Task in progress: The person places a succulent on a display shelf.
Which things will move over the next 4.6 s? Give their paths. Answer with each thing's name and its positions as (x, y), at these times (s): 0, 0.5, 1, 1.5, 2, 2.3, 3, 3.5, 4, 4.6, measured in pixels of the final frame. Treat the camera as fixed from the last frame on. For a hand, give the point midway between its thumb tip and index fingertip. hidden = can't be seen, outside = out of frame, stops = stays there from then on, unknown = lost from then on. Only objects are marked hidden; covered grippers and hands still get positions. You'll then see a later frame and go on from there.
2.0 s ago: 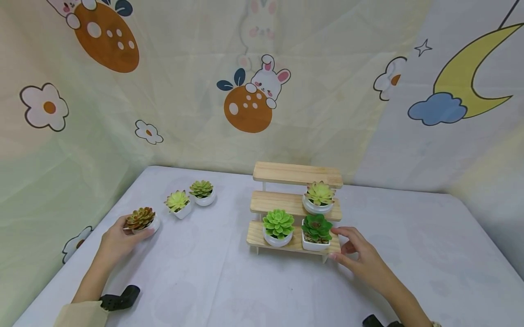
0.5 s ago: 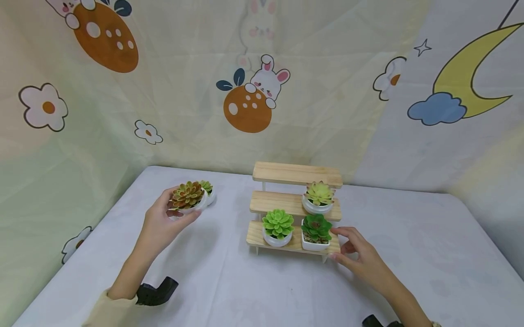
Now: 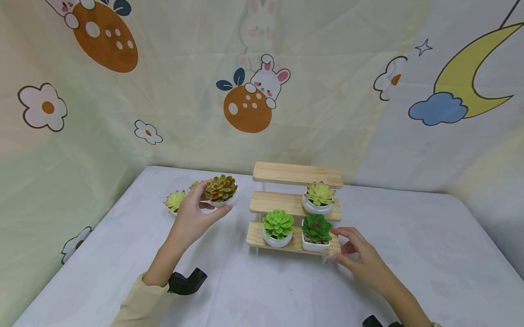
red-brown succulent in round white pot: (221, 192) (248, 189) (263, 190) (268, 191) (273, 192) (277, 193) stops
left hand: (226, 194) (251, 191) (265, 193) (271, 193) (276, 194) (277, 195) (280, 196) (278, 195) (271, 190) (246, 180)

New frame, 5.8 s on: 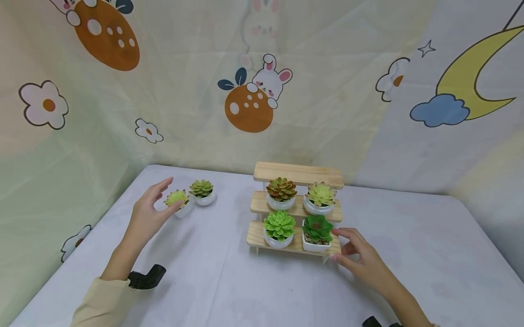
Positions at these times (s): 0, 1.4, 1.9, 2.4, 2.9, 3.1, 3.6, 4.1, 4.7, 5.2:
pale yellow-green succulent in square white pot: (179, 203) (179, 203) (178, 204) (179, 204) (179, 204) (178, 204) (177, 203) (175, 195) (187, 182) (207, 170)
left hand: (178, 191) (174, 204) (174, 207) (174, 207) (174, 207) (174, 207) (171, 206) (169, 198) (181, 185) (200, 173)

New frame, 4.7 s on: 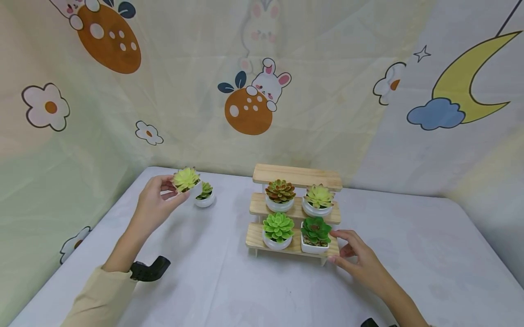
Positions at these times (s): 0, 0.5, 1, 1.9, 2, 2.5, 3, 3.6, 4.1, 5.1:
pale yellow-green succulent in square white pot: (187, 183) (207, 171) (227, 162) (286, 159) (291, 158) (305, 166) (312, 168) (319, 167) stops
left hand: (181, 187) (200, 174) (221, 166) (281, 160) (286, 160) (301, 165) (307, 164) (314, 163) (316, 163) (255, 160)

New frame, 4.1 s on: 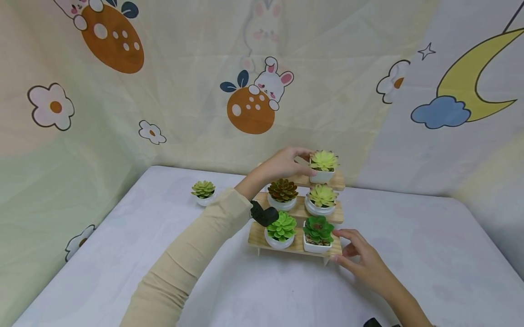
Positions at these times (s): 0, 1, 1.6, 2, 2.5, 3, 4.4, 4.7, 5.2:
left hand: (319, 162) (257, 159) (210, 173) (198, 180) (193, 186) (195, 191) (203, 195) stops

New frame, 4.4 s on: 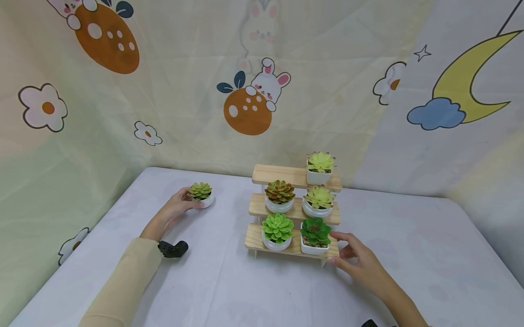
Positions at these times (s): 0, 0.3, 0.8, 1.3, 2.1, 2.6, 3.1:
olive-green succulent in round white pot: (201, 194) (201, 194) (202, 195) (201, 190) (232, 164) (266, 159) (277, 161)
left hand: (200, 197) (201, 197) (203, 197) (202, 193) (235, 166) (268, 164) (278, 164)

